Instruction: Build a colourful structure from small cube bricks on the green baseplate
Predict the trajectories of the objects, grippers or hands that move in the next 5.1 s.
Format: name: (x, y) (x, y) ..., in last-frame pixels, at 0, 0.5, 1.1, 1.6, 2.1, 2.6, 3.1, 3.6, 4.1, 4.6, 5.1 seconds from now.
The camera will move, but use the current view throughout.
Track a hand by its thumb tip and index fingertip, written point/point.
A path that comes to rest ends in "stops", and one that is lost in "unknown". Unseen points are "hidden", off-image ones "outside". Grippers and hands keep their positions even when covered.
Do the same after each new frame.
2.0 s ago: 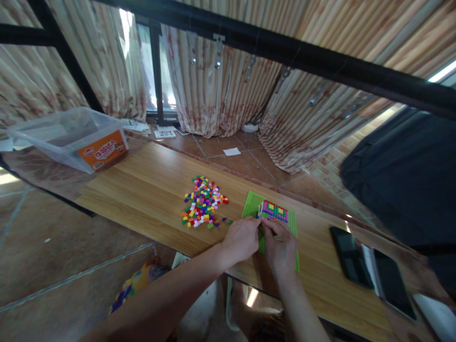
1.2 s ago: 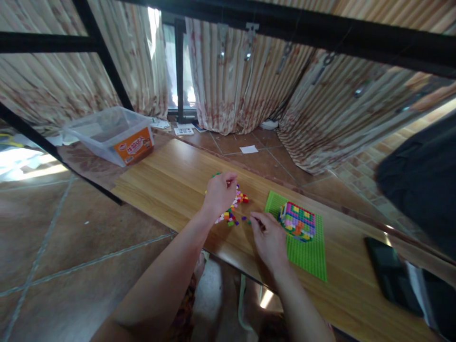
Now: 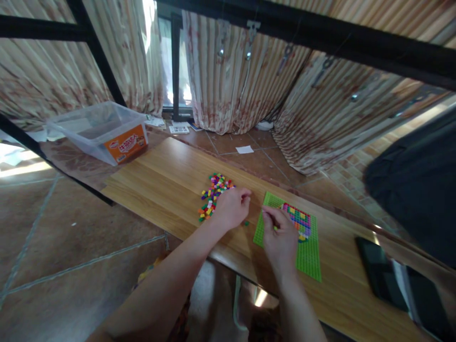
small purple brick: (233, 224) (233, 224) (233, 224) (233, 224) (233, 224) (233, 224) (233, 224) (233, 224) (233, 224) (270, 218) (290, 224)
left hand: (247, 198)/(252, 196) (271, 222)/(275, 222) (277, 227)/(281, 226) (277, 228)/(281, 228) (278, 228)/(282, 226) (277, 229)/(282, 229) (269, 218)/(274, 218) (219, 174)/(223, 170) (223, 177)/(227, 176) (244, 194)/(248, 194) (281, 229)/(285, 210)
right hand: (267, 214)/(261, 209) (297, 229)/(294, 225) (290, 227)/(286, 226) (289, 228)/(284, 225) (287, 227)/(283, 224) (288, 229)/(282, 226) (299, 228)/(293, 220) (267, 222)/(261, 216) (236, 225)/(233, 221) (273, 221)/(271, 219) (296, 227)/(294, 223)

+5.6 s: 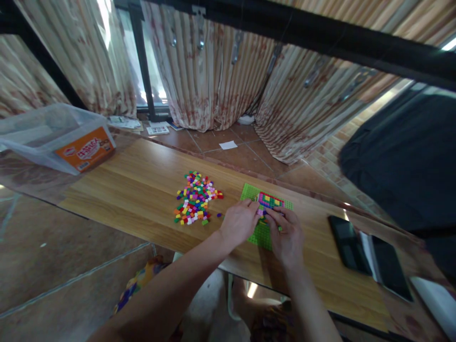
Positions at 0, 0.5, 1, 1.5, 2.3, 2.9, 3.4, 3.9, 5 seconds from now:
small purple brick: (219, 215) (219, 215) (219, 215) (219, 215) (216, 216) (263, 211) (267, 213) (264, 214) hidden
left hand: (261, 213)/(259, 209) (261, 214)/(259, 210) (260, 215)/(259, 209) (225, 187)/(229, 179) (215, 182)/(219, 176) (231, 193)/(235, 189) (249, 211)/(254, 205) (256, 218)/(261, 209) (206, 176)/(209, 169)
right hand: (269, 216)/(265, 210) (268, 215)/(264, 213) (271, 216)/(265, 212) (253, 220)/(247, 215) (219, 217)/(213, 216) (266, 215)/(263, 213) (271, 214)/(268, 213) (269, 214)/(269, 213) (225, 223)/(222, 219)

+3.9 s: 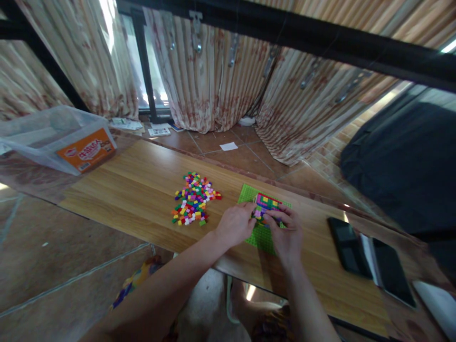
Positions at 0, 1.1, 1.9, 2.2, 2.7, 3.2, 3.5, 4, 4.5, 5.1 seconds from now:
small purple brick: hidden hidden hidden (203, 216) (224, 204) (241, 207) (250, 211) (270, 219) (261, 215) (262, 215)
left hand: (254, 219)/(259, 210) (205, 177)/(207, 170) (195, 176)/(199, 169) (196, 176)/(200, 169) (217, 195)/(221, 196) (245, 205)/(243, 205) (255, 212)/(251, 209) (245, 209)/(248, 208) (253, 215)/(257, 212) (252, 216)/(258, 214)
right hand: (267, 215)/(267, 214) (222, 224)/(219, 220) (215, 214)/(214, 213) (205, 219)/(204, 214) (226, 207)/(225, 205) (244, 212)/(242, 210) (251, 216)/(249, 210) (273, 218)/(271, 216) (264, 218)/(259, 218) (265, 217)/(262, 216)

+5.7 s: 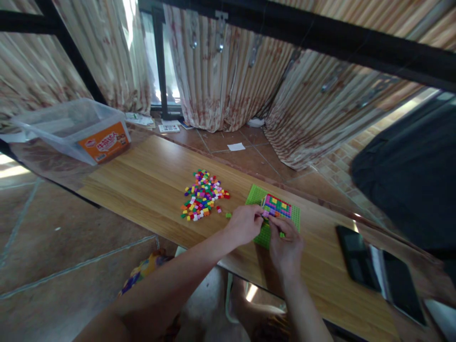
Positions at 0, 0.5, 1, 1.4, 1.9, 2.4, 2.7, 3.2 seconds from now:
small purple brick: (268, 219) (258, 233) (256, 233) (271, 222) (271, 216) stops
left hand: (260, 219)/(266, 217) (239, 197)/(245, 193) (238, 200)/(243, 198) (247, 207)/(252, 205) (262, 216)/(264, 207) (266, 215)/(266, 212) stops
right hand: (272, 222)/(266, 219) (285, 220)/(282, 217) (256, 233)/(256, 232) (274, 227)/(272, 222) (277, 221)/(274, 217) (273, 219)/(272, 217) stops

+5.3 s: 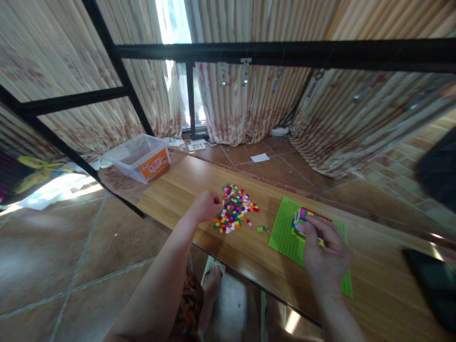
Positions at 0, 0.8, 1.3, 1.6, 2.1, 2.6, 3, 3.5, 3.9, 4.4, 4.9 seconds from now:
small purple brick: (220, 201) (299, 231) (310, 234) (314, 230) (307, 229) (309, 229) (309, 230) (306, 234) stops
left hand: (222, 207)/(222, 211) (307, 231)/(295, 237) (319, 229)/(305, 239) (312, 231)/(304, 241) (298, 225)/(299, 227) (299, 231)/(303, 230) (298, 231)/(302, 233) (290, 230)/(301, 225) (303, 239)/(296, 232) (301, 238)/(292, 235) (288, 234)/(289, 239)
right hand: (309, 226)/(306, 219) (303, 237)/(296, 230) (312, 241)/(306, 232) (326, 239)/(317, 235) (316, 233)/(311, 232) (315, 232)/(314, 232) (315, 233)/(313, 233) (353, 236)/(342, 229) (335, 234)/(320, 233) (327, 234)/(320, 233) (344, 234)/(341, 232)

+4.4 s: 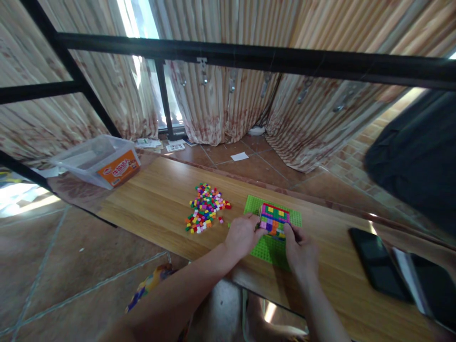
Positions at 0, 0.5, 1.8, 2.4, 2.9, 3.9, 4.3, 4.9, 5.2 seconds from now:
small yellow-orange brick: hidden hidden (212, 224) (238, 210) (251, 216) (190, 176) (178, 176) (177, 179) (181, 180)
left hand: (266, 231)/(260, 229) (255, 229)/(257, 233) (200, 185)/(205, 188) (238, 208)/(238, 217) (256, 213)/(251, 220) (191, 176)/(193, 177) (180, 177)/(182, 179) (180, 184)/(182, 179) (183, 184)/(185, 179)
right hand: (287, 225)/(284, 224) (299, 223)/(300, 221) (215, 227)/(212, 227) (239, 214)/(241, 207) (255, 217)/(253, 213) (219, 224)/(216, 221) (228, 210)/(227, 206) (224, 216)/(220, 208) (226, 214)/(224, 208)

